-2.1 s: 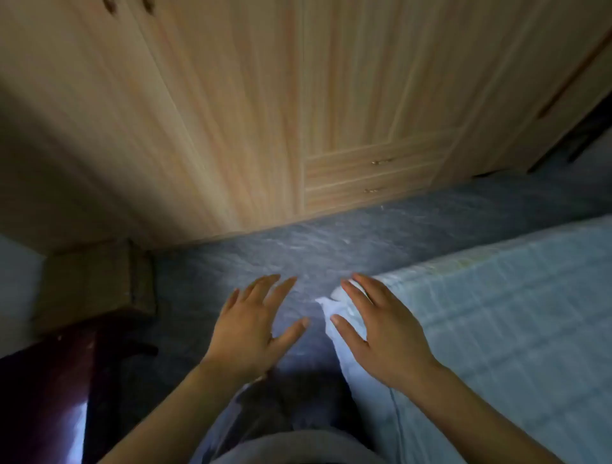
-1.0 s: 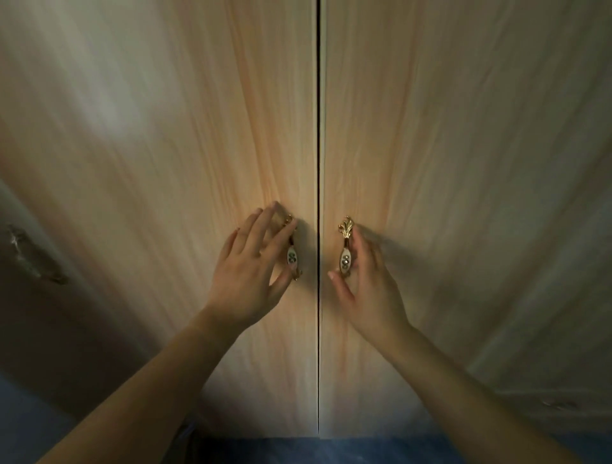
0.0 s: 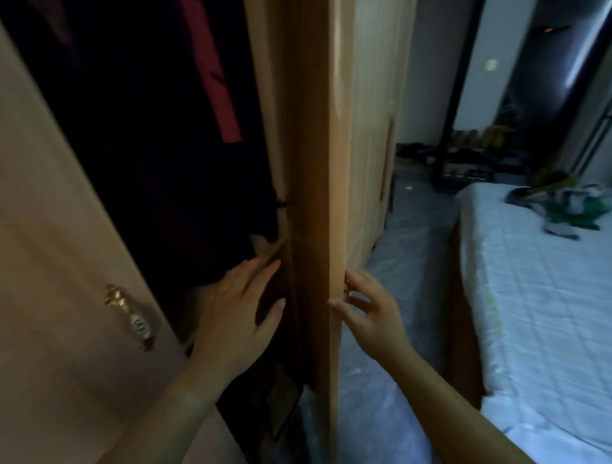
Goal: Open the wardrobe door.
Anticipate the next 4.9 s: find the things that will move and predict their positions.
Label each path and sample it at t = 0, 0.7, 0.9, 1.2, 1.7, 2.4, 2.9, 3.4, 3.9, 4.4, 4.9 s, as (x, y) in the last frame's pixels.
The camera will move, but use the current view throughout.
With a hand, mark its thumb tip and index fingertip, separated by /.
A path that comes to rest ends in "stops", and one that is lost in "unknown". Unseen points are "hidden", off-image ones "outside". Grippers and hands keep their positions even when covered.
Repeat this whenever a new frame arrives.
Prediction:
wooden wardrobe door: (320, 191) (391, 134) (396, 129) (391, 130) (385, 133) stops
wooden wardrobe door: (57, 297) hidden hidden hidden hidden outside outside outside hidden hidden hidden
left hand: (284, 298)/(279, 259) (395, 224)/(393, 192) (411, 205)/(405, 180) (409, 200)/(405, 176) (370, 227)/(363, 208) (153, 319)/(128, 295) (165, 325)/(149, 292) outside/(206, 428) unknown
right hand: (331, 298)/(335, 262) (449, 240)/(467, 207) (462, 216)/(475, 188) (460, 198)/(468, 175) (422, 241)/(430, 210) (142, 255)/(119, 225) (152, 270)/(120, 247) (220, 351)/(156, 306) unknown

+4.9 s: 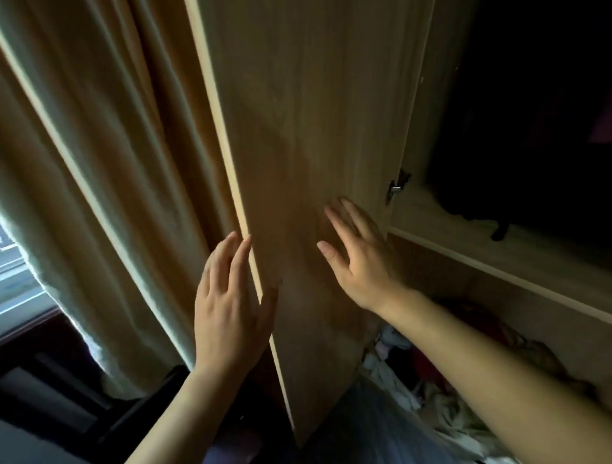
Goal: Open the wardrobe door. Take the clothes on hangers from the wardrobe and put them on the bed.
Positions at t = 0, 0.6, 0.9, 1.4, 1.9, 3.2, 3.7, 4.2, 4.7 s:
maroon coat on teal hanger: (598, 110) (598, 110) (598, 110) outside outside outside outside outside outside
left hand: (271, 279)/(245, 238) (564, 65)/(525, 30) outside outside outside outside outside unknown
right hand: (319, 240)/(324, 203) outside outside outside outside outside outside unknown

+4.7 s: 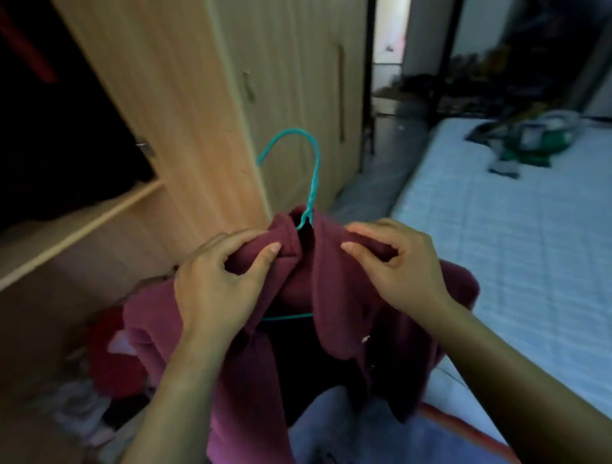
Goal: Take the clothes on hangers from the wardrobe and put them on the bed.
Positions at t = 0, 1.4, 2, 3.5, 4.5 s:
maroon coat on teal hanger: (296, 344) (446, 306) stops
left hand: (278, 243)/(272, 232) (480, 255)/(459, 254) (323, 310)/(303, 310) unknown
right hand: (343, 243)/(342, 225) (511, 261)/(506, 262) (340, 298)/(335, 289) unknown

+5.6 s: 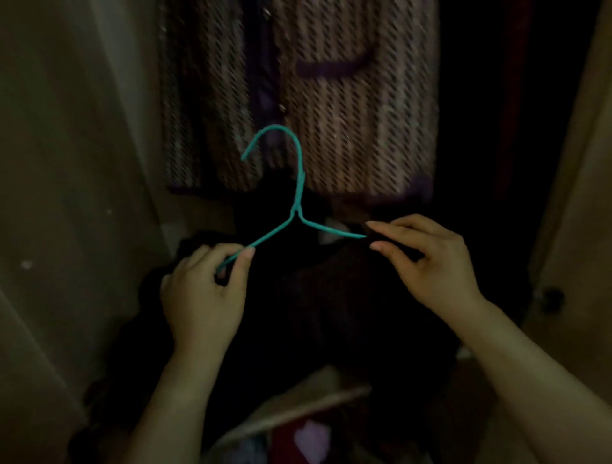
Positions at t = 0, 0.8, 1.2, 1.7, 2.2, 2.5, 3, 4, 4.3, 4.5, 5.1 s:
dark brown garment on teal hanger: (306, 325) outside hidden hidden hidden hidden hidden hidden hidden hidden hidden
purple-trimmed tweed jacket on pink hanger: (296, 77) (296, 77) (296, 77) (296, 77) (296, 77) (296, 77) (296, 77) (296, 77) (296, 77) (297, 40) (289, 9)

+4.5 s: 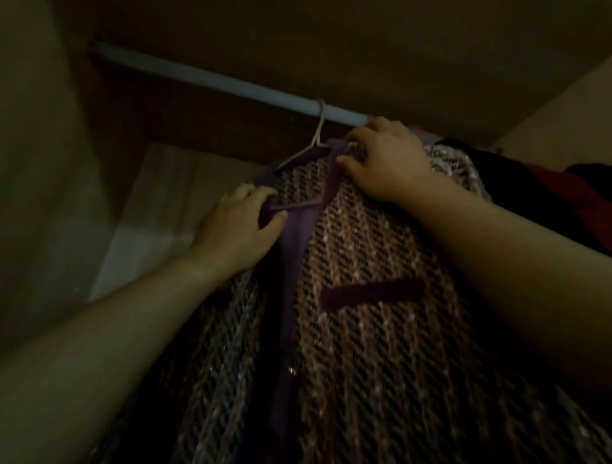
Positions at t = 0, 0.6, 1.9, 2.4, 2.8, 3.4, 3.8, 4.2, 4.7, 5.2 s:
purple-trimmed tweed jacket on pink hanger: (320, 325) (313, 290) hidden hidden hidden hidden hidden hidden hidden hidden
left hand: (288, 211)/(274, 192) (267, 182)/(258, 162) unknown
right hand: (337, 155)/(347, 137) (358, 120)/(355, 117) unknown

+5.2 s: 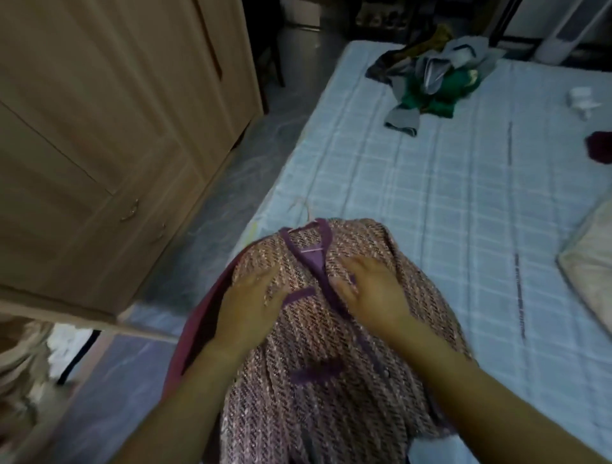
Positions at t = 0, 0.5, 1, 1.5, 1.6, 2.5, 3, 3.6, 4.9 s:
purple-trimmed tweed jacket on pink hanger: (335, 349) (314, 386) stops
left hand: (286, 286)/(278, 268) (122, 461)/(119, 427) outside unknown
right hand: (333, 277)/(342, 264) (179, 425)/(201, 383) outside unknown

